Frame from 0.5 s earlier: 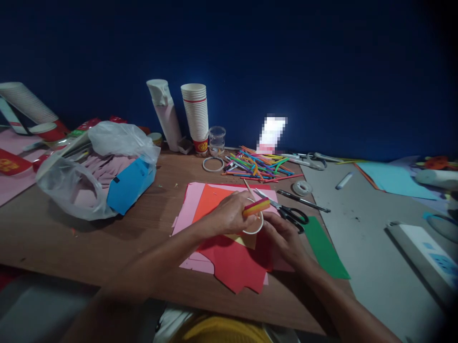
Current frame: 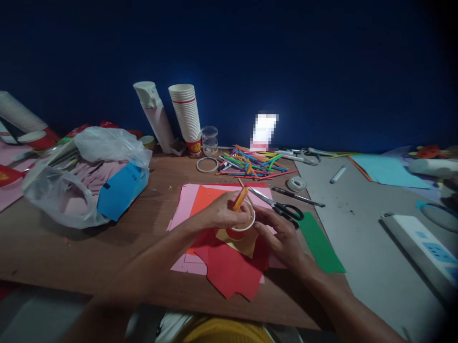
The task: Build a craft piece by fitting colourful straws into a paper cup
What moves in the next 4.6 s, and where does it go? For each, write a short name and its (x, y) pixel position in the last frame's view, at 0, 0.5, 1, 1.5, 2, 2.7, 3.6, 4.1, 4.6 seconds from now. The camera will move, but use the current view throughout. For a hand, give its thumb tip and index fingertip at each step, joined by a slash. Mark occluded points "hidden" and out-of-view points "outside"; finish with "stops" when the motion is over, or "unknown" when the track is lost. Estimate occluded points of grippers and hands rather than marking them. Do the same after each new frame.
red paper cup fitted with colourful straws: (240, 222) (241, 226) (244, 224) (242, 226) (240, 227) (238, 229) (241, 229) stops
left hand: (248, 218)/(253, 223) (253, 223)/(255, 226) (257, 221)/(256, 226) (247, 232)/(255, 217) (242, 234)/(251, 217) (242, 233)/(250, 219) (251, 228)/(255, 228) (257, 230)/(259, 232) (253, 229)/(255, 230)
right hand: (256, 224)/(251, 209) (251, 230)/(247, 210) (262, 221)/(254, 214) (261, 226)/(254, 223) (260, 226)/(256, 227) (261, 226)/(257, 224) (256, 231)/(251, 214) (253, 234)/(251, 215) (261, 228)/(255, 223)

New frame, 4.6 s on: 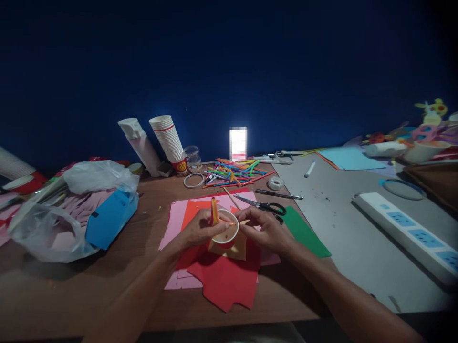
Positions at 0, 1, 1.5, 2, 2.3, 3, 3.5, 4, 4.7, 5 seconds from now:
red paper cup fitted with colourful straws: (225, 231) (226, 231) (224, 234) (226, 232) (227, 231) (227, 229) (227, 231) (227, 228) (230, 216) (230, 216)
left hand: (232, 227)/(236, 228) (231, 230)/(235, 220) (216, 210)/(234, 213) (222, 224)/(238, 217) (221, 220)/(239, 215) (229, 245)/(238, 212) (229, 250)/(239, 213) (221, 223)/(233, 209) (218, 218)/(218, 208) (219, 221)/(216, 219)
right hand: (243, 226)/(236, 222) (253, 223)/(249, 224) (230, 216)/(226, 209) (228, 218)/(230, 222) (231, 216)/(229, 222) (231, 216)/(230, 220) (231, 217)/(230, 221) (230, 217)/(229, 221) (236, 203)/(234, 206) (236, 203)/(233, 205)

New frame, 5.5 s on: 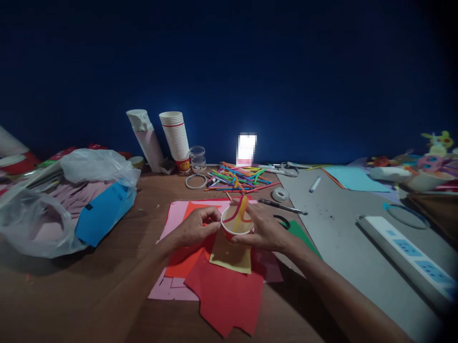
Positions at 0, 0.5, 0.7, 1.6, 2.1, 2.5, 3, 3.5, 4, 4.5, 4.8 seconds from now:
left hand: (221, 225)/(220, 227) (220, 226)/(221, 226) (217, 227)/(225, 223) (243, 232)/(242, 204) (242, 231)/(242, 210) (243, 231)/(239, 211) (246, 226)/(240, 204) (226, 207)/(228, 200) (231, 243)/(235, 209) (227, 244)/(229, 210) (225, 230)/(229, 208)
right hand: (235, 239)/(232, 203) (235, 234)/(235, 210) (237, 233)/(235, 203) (247, 238)/(246, 195) (256, 222)/(255, 224) (260, 225)/(250, 225) (255, 223)/(252, 222) (253, 217)/(251, 222) (254, 227)/(254, 234) (252, 229)/(247, 230) (251, 226)/(247, 228)

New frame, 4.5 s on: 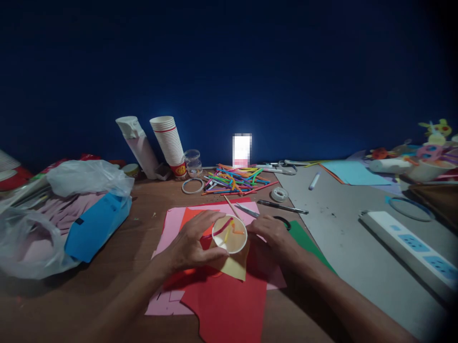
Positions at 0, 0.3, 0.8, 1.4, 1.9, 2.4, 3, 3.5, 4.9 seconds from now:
left hand: (224, 252)/(225, 215) (221, 238)/(225, 213) (223, 217)/(228, 208) (230, 217)/(227, 217) (226, 220)/(230, 216) (226, 219)/(230, 219) (224, 212)/(225, 219) (222, 202)/(230, 213) (208, 207)/(216, 207)
right hand: (250, 234)/(246, 235) (249, 230)/(245, 232) (246, 229)/(242, 231) (246, 231)/(244, 235) (244, 232)/(242, 235) (233, 233)/(228, 220) (222, 218)/(229, 228) (224, 219)/(231, 228) (229, 236)/(232, 197)

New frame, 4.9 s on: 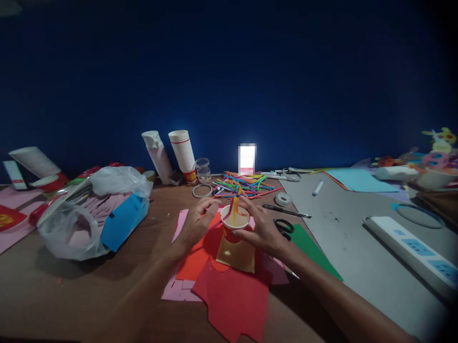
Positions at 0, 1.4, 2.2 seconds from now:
left hand: (217, 204)/(223, 205) (203, 205)/(206, 220) (217, 221)/(217, 227)

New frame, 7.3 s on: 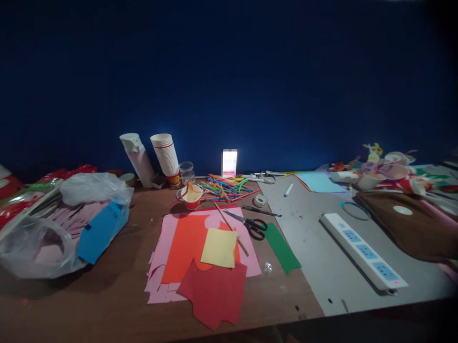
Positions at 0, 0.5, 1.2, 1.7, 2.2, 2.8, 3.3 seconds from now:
yellow paper square: (219, 248) (219, 248) (220, 246) (229, 232) (241, 206) (241, 206) hidden
thin wooden stick: (232, 229) (232, 229) (225, 220) (229, 208) (251, 195) (251, 196) hidden
dark red cut paper sheet: (214, 289) (214, 289) (214, 289) (214, 289) (220, 288) (219, 285) (204, 244)

